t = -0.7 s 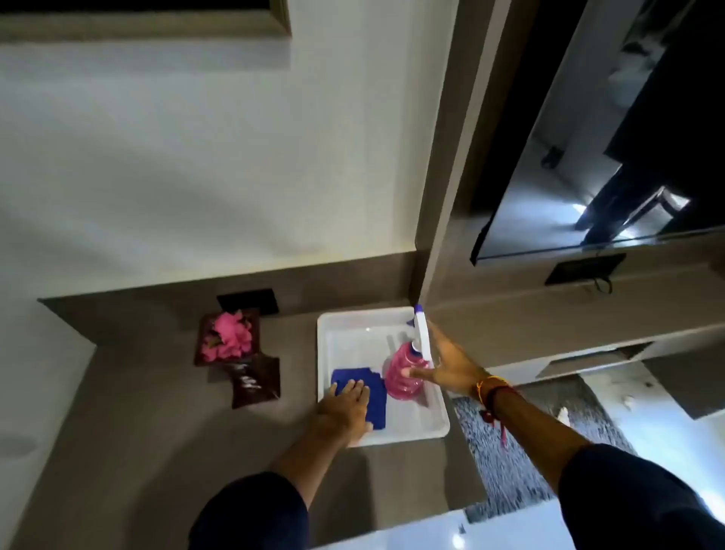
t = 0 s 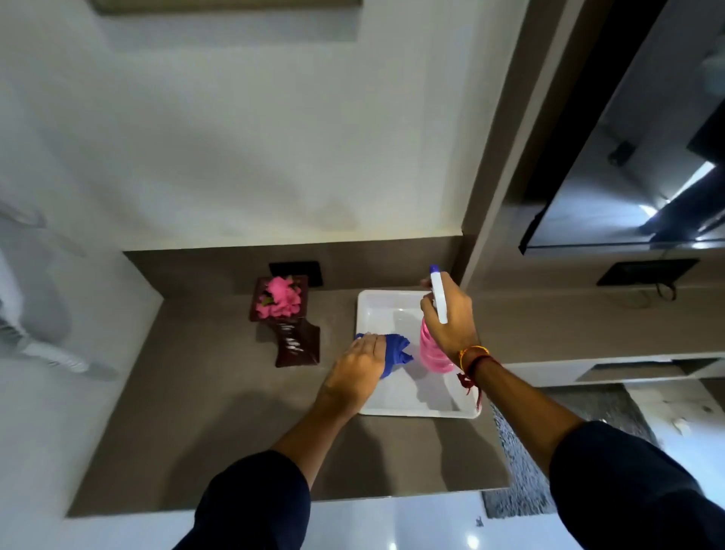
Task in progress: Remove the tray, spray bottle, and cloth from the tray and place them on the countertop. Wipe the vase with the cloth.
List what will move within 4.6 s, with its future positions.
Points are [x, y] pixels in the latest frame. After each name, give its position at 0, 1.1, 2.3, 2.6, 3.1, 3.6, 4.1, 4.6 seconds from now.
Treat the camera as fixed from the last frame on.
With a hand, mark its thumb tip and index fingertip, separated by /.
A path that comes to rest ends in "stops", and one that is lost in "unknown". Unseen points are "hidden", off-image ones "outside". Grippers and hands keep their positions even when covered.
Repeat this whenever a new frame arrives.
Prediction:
blue cloth: [387, 353] [265, 395] [301, 374] [278, 409] [246, 364] [283, 344] [284, 375] [269, 359]
pink spray bottle: [436, 338] [352, 393] [438, 347] stops
left hand: [381, 372]/[382, 344] [252, 420]/[252, 390] [288, 383]/[280, 376] [271, 399]/[272, 402] [246, 359]/[237, 361] [308, 353]/[275, 343] [309, 393]/[300, 361] [260, 355]/[258, 348]
right hand: [427, 297]/[426, 286] [325, 338]/[327, 338] [368, 339]/[378, 283] [287, 316]/[299, 263] [285, 325]/[300, 292] stops

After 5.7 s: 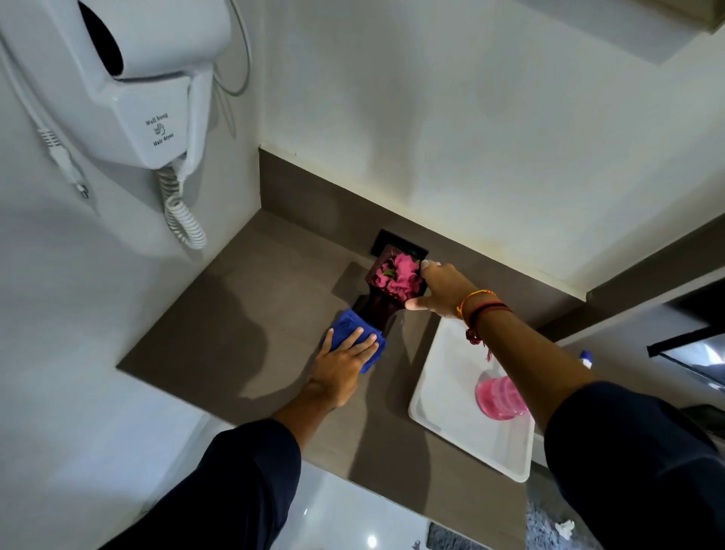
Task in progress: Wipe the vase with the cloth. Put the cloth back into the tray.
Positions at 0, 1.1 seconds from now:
blue cloth: [355, 339] [477, 384]
left hand: [349, 368]/[375, 338] [466, 381]/[468, 363]
right hand: [405, 304]/[419, 282] [485, 388]/[479, 373]

